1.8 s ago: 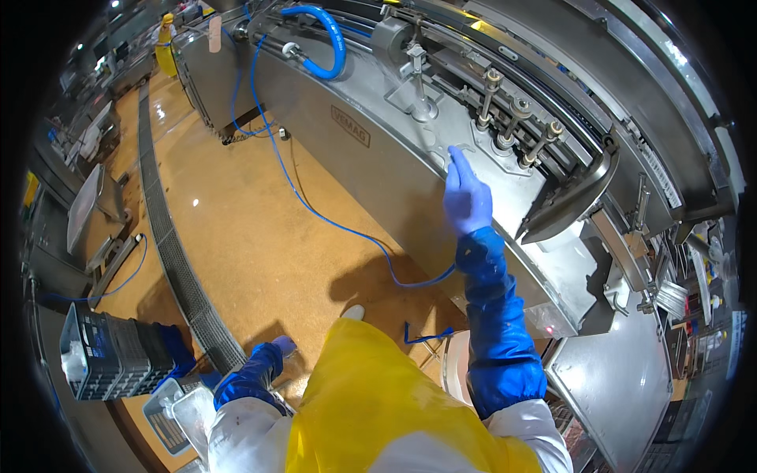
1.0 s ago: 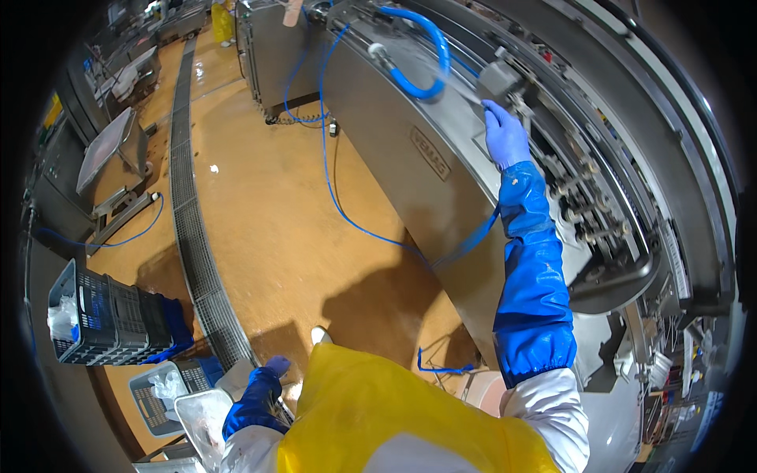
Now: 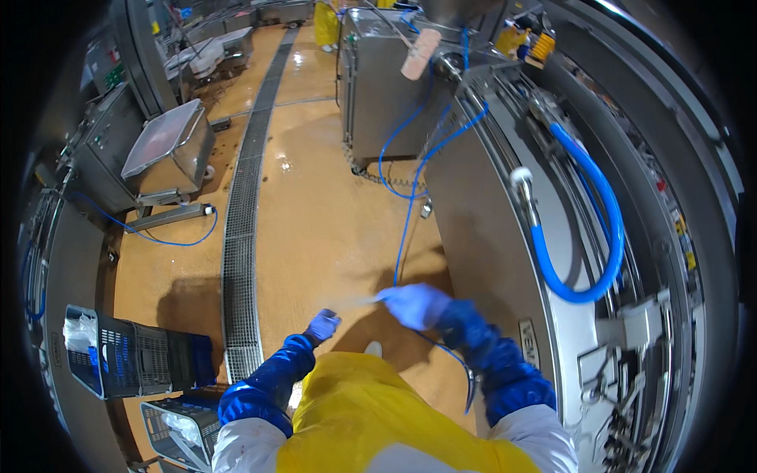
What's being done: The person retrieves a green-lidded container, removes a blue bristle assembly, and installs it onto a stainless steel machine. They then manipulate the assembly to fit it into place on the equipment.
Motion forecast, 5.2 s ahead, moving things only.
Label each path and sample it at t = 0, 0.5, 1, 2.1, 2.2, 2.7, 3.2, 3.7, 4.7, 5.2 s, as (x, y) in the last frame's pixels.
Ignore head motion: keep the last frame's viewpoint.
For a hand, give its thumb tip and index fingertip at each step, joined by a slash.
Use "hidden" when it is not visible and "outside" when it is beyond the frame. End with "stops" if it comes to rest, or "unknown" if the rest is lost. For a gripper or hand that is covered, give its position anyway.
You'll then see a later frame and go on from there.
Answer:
thin blue water hose: (405, 231) (422, 147) (425, 143) (395, 84) (384, 95) (343, 104) (331, 81) (330, 52) (341, 16) (337, 24)
left hand: (339, 325)/(338, 322) (292, 261)/(297, 261) (280, 184)/(283, 187) (260, 103)/(259, 105) (275, 79)/(275, 81) (314, 56)/(312, 59) (372, 33)/(372, 34) (436, 11)/(437, 11) (451, 15)/(454, 16) (452, 15)/(455, 16)
right hand: (397, 304)/(392, 301) (334, 229)/(333, 231) (346, 158)/(345, 160) (338, 97)/(338, 102) (340, 99)/(341, 104) (341, 103)/(341, 108) (334, 84)/(333, 88) (316, 41)/(314, 44) (339, 1)/(338, 3) (330, 12)/(328, 15)

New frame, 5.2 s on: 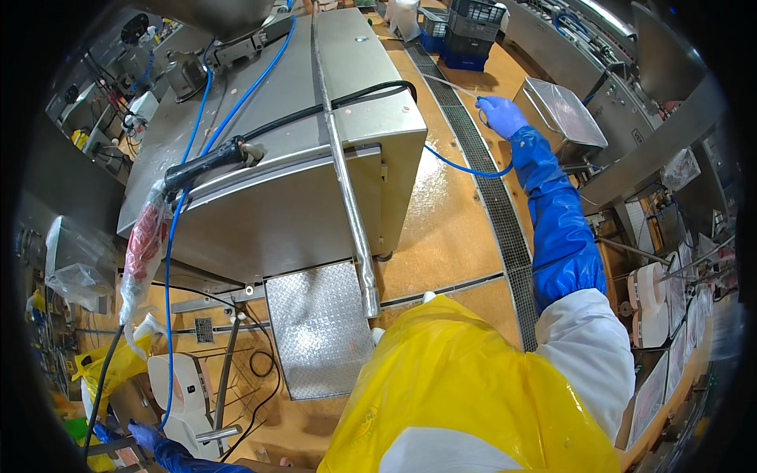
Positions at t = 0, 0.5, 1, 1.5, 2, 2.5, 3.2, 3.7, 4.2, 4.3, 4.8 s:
thin blue water hose: (461, 168) (462, 174) (448, 167) (445, 115) (431, 63) (403, 47) (368, 17) (356, 20) (341, 3) (359, 6) outside
left hand: (131, 420)/(129, 420) (134, 419)/(132, 418) (222, 417)/(218, 418) (404, 352)/(403, 356) (431, 274)/(429, 280) (405, 102)/(404, 108) (286, 61)/(280, 69) (333, 97)/(327, 102) (362, 39)/(361, 42) (354, 2)/(350, 1) outside
right hand: (481, 107)/(478, 105) (475, 104)/(473, 105) (467, 96)/(465, 94) (477, 82)/(475, 83) (447, 35)/(445, 35) (439, 11)/(439, 13) outside outside outside outside outside/(348, 3)

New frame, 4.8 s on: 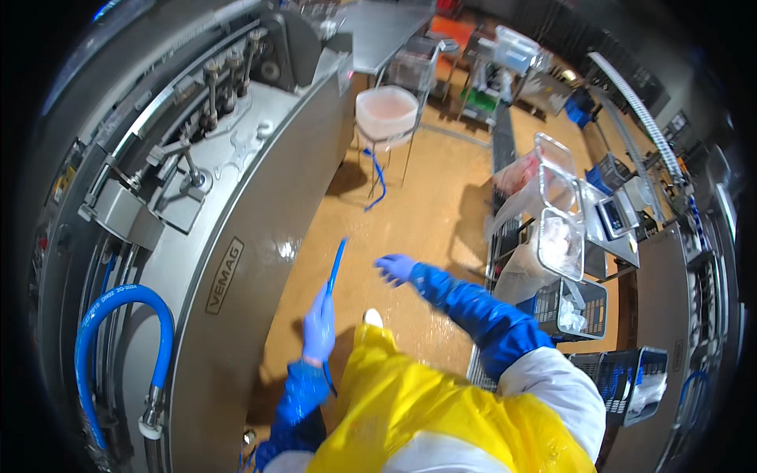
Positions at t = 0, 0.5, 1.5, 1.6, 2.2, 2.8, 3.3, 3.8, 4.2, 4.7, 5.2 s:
thin blue water hose: (330, 378) (333, 147) (298, 161) (299, 190) (331, 110) (308, 128) (303, 145) (282, 110) (277, 118) (281, 109) (295, 93)
blue plastic tie strip: (381, 177) (381, 177) (381, 177) (381, 177) (381, 177) (381, 177) (381, 177) (384, 171) (387, 165) (391, 158) (394, 120)
left hand: (329, 300)/(328, 286) (332, 88)/(332, 86) (351, 68)/(347, 68) (349, 66)/(346, 68) (332, 122)/(328, 128) (391, 87)/(389, 91) (383, 94)/(383, 97) (385, 111)/(386, 112) (380, 122)/(379, 122) (381, 132)/(377, 125) (383, 125)/(379, 127)
right hand: (378, 263)/(378, 269) (443, 200)/(445, 205) (341, 60)/(340, 63) (335, 67)/(334, 67) (408, 44)/(405, 44) (387, 91)/(383, 97) (357, 63)/(364, 68) (383, 75)/(383, 83) (381, 165)/(384, 170) (386, 146)/(390, 154) (400, 98)/(401, 97)

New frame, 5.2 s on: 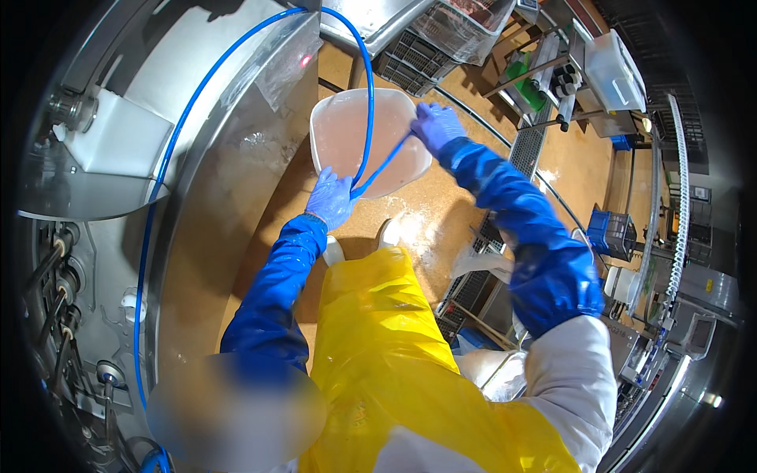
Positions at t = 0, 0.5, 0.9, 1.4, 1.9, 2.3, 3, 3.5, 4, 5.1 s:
thin blue water hose: (189, 104) (176, 136) (219, 62) (208, 77) (201, 96) (194, 102) (189, 119) (181, 131) (191, 112) (311, 19)
blue plastic tie strip: (386, 163) (372, 165) (349, 203) (350, 157) (361, 214) (354, 210) (355, 176) (354, 185) (353, 220) (363, 223)
left hand: (358, 192)/(349, 189) (354, 194)/(350, 194) (349, 196)/(346, 195) (352, 188)/(349, 180) (356, 201)/(347, 194) (361, 202)/(345, 193) (351, 196)/(352, 187) (348, 192)/(348, 180) (362, 199)/(355, 182) (382, 156)/(378, 154)
right hand: (410, 139)/(414, 135) (391, 153)/(396, 144) (359, 216)/(363, 196) (362, 147)/(357, 150) (365, 236)/(368, 236) (346, 229)/(345, 229) (360, 167)/(352, 166) (356, 181)/(355, 178) (349, 243)/(354, 242) (502, 235)/(500, 239)

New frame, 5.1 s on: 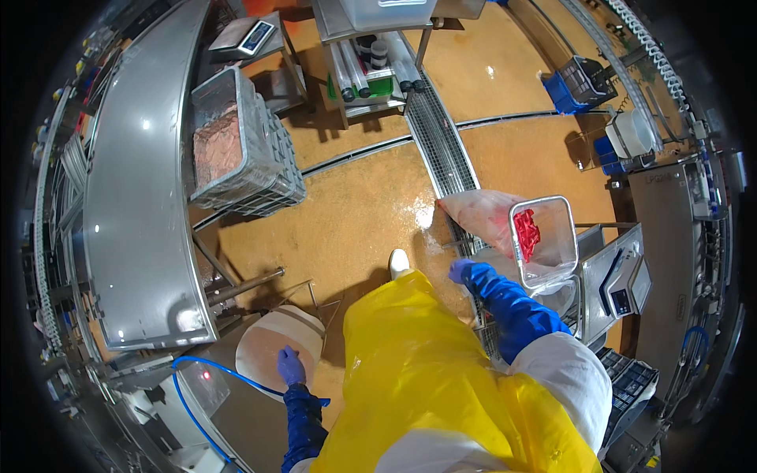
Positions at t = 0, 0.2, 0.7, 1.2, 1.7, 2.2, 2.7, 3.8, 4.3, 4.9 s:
green-lidded plastic container: (371, 88) (371, 88) (371, 88) (371, 88) (371, 88) (347, 97) (389, 114) (411, 129) (400, 102) (365, 98)
left hand: (294, 350)/(293, 347) (302, 310)/(300, 304) (310, 275)/(309, 280) (330, 257)/(333, 259) (383, 274)/(387, 277) (348, 286)/(352, 288) (306, 299)/(309, 302) (290, 261)/(292, 264) (301, 232)/(302, 236) (324, 208)/(323, 211)
right hand: (448, 275)/(453, 273) (423, 236)/(427, 237) (442, 208)/(446, 211) (390, 151)/(394, 156) (400, 120)/(401, 125) (399, 123)/(398, 129) (397, 150)/(395, 153) (437, 157)/(443, 160) (424, 139)/(425, 138) (386, 104)/(384, 104)

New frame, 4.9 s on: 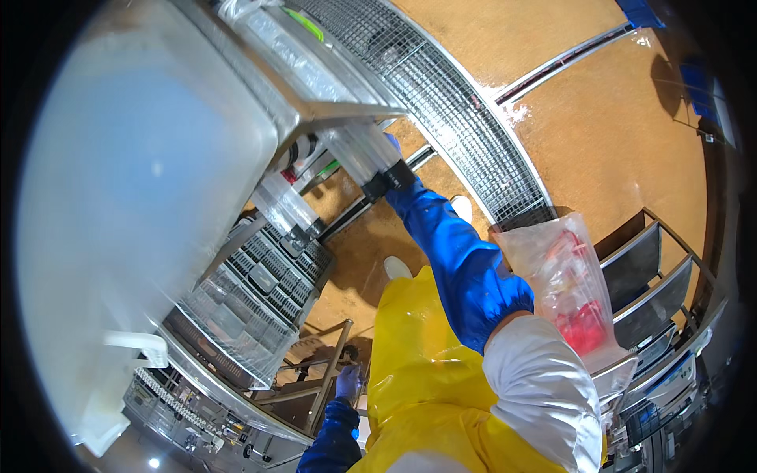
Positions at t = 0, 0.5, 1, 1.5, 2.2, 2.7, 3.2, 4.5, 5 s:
green-lidded plastic container: (330, 169) hidden hidden hidden (437, 20) (543, 202) (597, 216) (264, 399) (235, 378)
left hand: (358, 368)/(359, 366) (372, 359)/(376, 358) (440, 337)/(446, 334) (564, 315)/(571, 313) (624, 197)/(624, 189) (581, 314)/(577, 296) (585, 284)/(553, 299) (294, 459)/(301, 451) (256, 429)/(260, 422)
right hand: (366, 150)/(364, 148) (422, 110)/(426, 111) (334, 38)/(343, 38) (332, 28)/(338, 31) outside (588, 80)/(571, 96) (607, 47)/(575, 58) (202, 400)/(199, 389) (204, 400)/(190, 381)

